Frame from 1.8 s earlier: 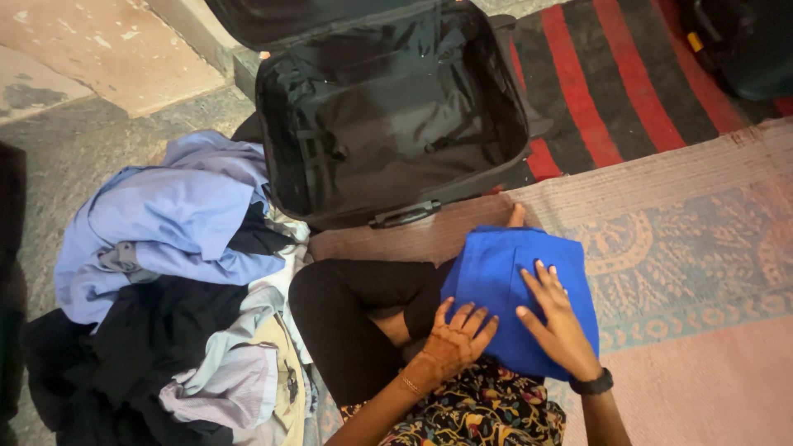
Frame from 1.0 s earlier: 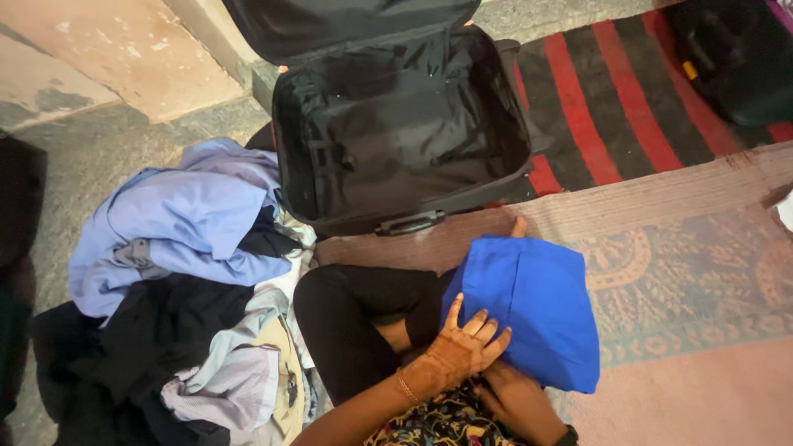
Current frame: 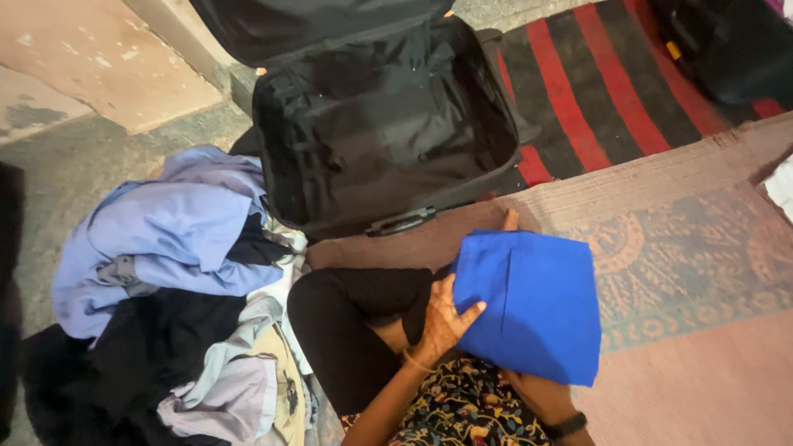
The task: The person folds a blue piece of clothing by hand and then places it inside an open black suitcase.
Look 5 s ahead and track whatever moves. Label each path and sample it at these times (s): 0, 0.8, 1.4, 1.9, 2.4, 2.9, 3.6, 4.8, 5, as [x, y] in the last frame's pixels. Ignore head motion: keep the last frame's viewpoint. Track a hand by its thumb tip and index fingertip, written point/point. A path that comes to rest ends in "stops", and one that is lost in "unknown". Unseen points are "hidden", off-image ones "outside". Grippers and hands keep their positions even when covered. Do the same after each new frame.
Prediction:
folded royal blue garment: [527, 305] [514, 293] [526, 301] [513, 295] [519, 308] [510, 308] [502, 304] [497, 315] [499, 316]
left hand: [482, 306]/[457, 274] [468, 284]/[473, 270] [480, 290]/[471, 253] [496, 297]/[478, 258] [515, 248]/[514, 231] [513, 237]/[512, 224] [453, 312]/[440, 294] [441, 319]/[426, 307] [443, 311]/[430, 305]
right hand: [500, 358]/[505, 334] [472, 339]/[480, 317] [524, 312]/[535, 282] [522, 264]/[533, 232] [529, 252]/[526, 239] [517, 242]/[515, 237] [552, 305]/[569, 286] [508, 246]/[509, 232] [512, 245]/[512, 242]

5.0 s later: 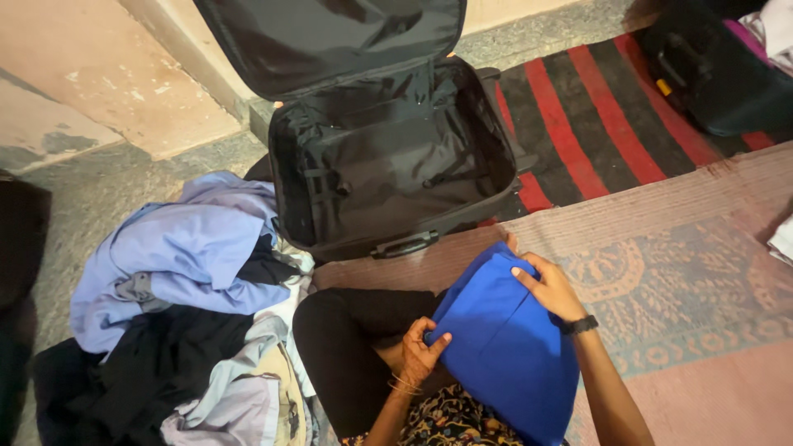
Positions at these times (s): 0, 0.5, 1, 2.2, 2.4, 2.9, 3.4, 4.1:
folded royal blue garment: [506, 341] [526, 369] [508, 359] [500, 353] [500, 355] [504, 357] [506, 354] [513, 351]
left hand: [450, 336]/[437, 330] [447, 329]/[440, 322] [468, 317]/[453, 291] [507, 295]/[498, 263] [493, 274]/[488, 262] [455, 307]/[458, 297] [458, 331]/[464, 326] [469, 286]/[468, 281]
right hand: [515, 270]/[516, 267] [604, 372]/[622, 328] [548, 335]/[581, 309] [517, 287]/[531, 259] [541, 273]/[540, 257] [551, 361]/[574, 349] [561, 336]/[574, 328] [573, 308]/[573, 300]

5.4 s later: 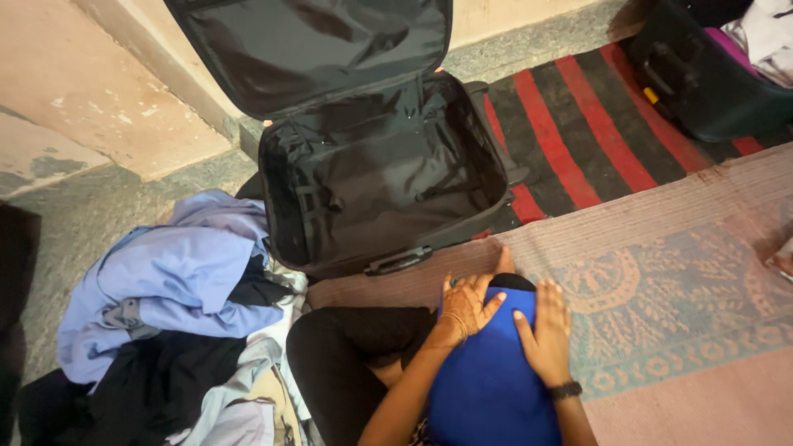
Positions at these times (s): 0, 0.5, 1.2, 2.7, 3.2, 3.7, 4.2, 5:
folded royal blue garment: [496, 367] [496, 369] [511, 356] [501, 349] [493, 344] [500, 342] [500, 355] [522, 328]
left hand: [504, 295]/[490, 274] [499, 297]/[477, 281] [453, 349]/[442, 334] [491, 284]/[482, 273] [492, 267]/[484, 266] [500, 313]/[500, 277] [483, 303]/[467, 276] [441, 346]/[445, 331]
right hand: [517, 314]/[542, 283] [535, 403]/[559, 382] [543, 302]/[535, 283] [509, 277]/[517, 261] [537, 290]/[534, 276] [549, 314]/[560, 281] [538, 308]/[539, 289] [594, 351]/[596, 338]

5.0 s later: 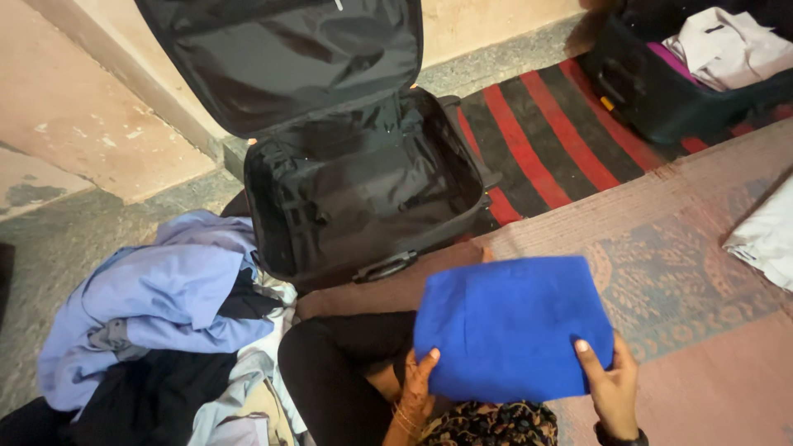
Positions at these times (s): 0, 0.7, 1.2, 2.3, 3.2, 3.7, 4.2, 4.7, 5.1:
folded royal blue garment: [513, 330] [487, 325] [485, 334] [484, 343] [526, 289] [504, 345] [501, 346] [496, 337] [506, 335]
left hand: [436, 353]/[439, 339] [430, 347]/[426, 329] [434, 350]/[431, 338] [445, 316]/[435, 317] [426, 333]/[435, 327] [430, 397]/[442, 378] [499, 334]/[484, 294] [447, 302]/[440, 310] [449, 305]/[450, 303]
right hand: [581, 345]/[583, 334] [554, 379]/[550, 340] [552, 383]/[567, 371] [534, 335]/[526, 326] [635, 346]/[623, 341] [575, 384]/[564, 370] [504, 331]/[514, 298] [550, 312]/[535, 307] [566, 305]/[559, 308]

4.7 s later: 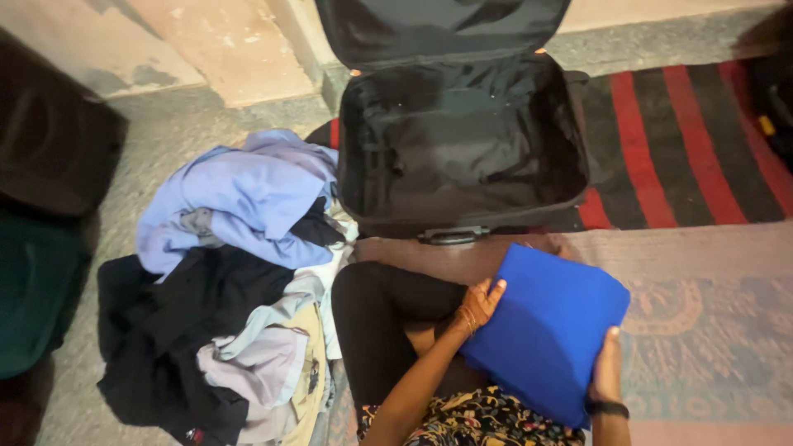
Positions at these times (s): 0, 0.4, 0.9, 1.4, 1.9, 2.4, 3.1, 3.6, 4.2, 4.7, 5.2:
folded royal blue garment: [545, 332] [558, 334] [557, 337] [547, 329] [552, 336] [579, 326] [567, 333] [572, 328] [578, 331] [568, 330] [566, 334]
left hand: [504, 282]/[494, 288] [508, 286]/[508, 284] [510, 300]/[487, 272] [524, 273]/[510, 277] [522, 275]/[510, 283] [523, 259]/[524, 243] [506, 327]/[507, 321] [485, 334]/[486, 321] [499, 317]/[508, 318] [483, 328]/[488, 328] [478, 341]/[478, 341]
right hand: [615, 327]/[598, 316] [637, 326]/[626, 325] [623, 335]/[668, 320] [576, 307]/[612, 283] [554, 299]/[584, 272] [657, 299]/[663, 302] [609, 406]/[620, 381] [523, 345]/[526, 323] [532, 354]/[528, 335] [499, 353]/[496, 343] [500, 353]/[495, 340]

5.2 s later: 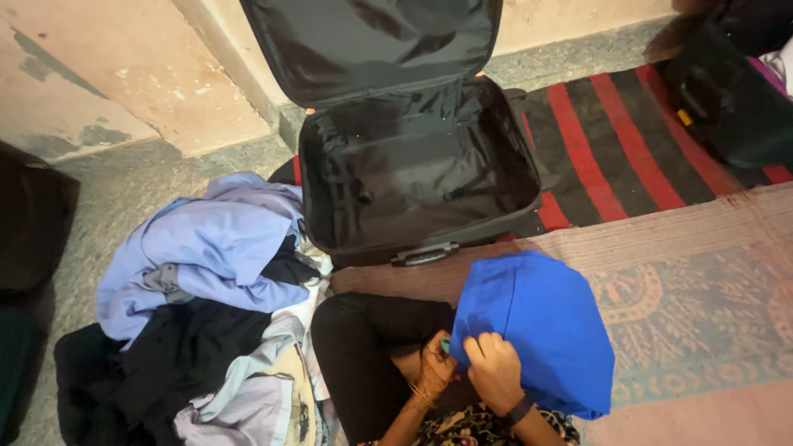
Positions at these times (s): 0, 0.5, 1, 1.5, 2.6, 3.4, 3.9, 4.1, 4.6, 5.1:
folded royal blue garment: [535, 330] [531, 327] [527, 330] [523, 330] [522, 325] [529, 328] [536, 319] [534, 307] [563, 308] [526, 334]
left hand: [456, 350]/[456, 350] [452, 336]/[452, 342] [469, 336]/[448, 320] [474, 333]/[463, 324] [466, 315]/[452, 305] [467, 332]/[452, 327] [465, 348]/[449, 317] [483, 345]/[459, 302] [464, 297]/[452, 277] [475, 269]/[466, 246]
right hand: [477, 358]/[470, 346] [479, 355]/[467, 322] [501, 349]/[519, 314] [568, 345]/[585, 324] [526, 284]/[524, 261] [590, 371]/[586, 358] [612, 362]/[619, 330] [590, 353]/[611, 307] [664, 339]/[685, 330] [583, 303]/[627, 278]

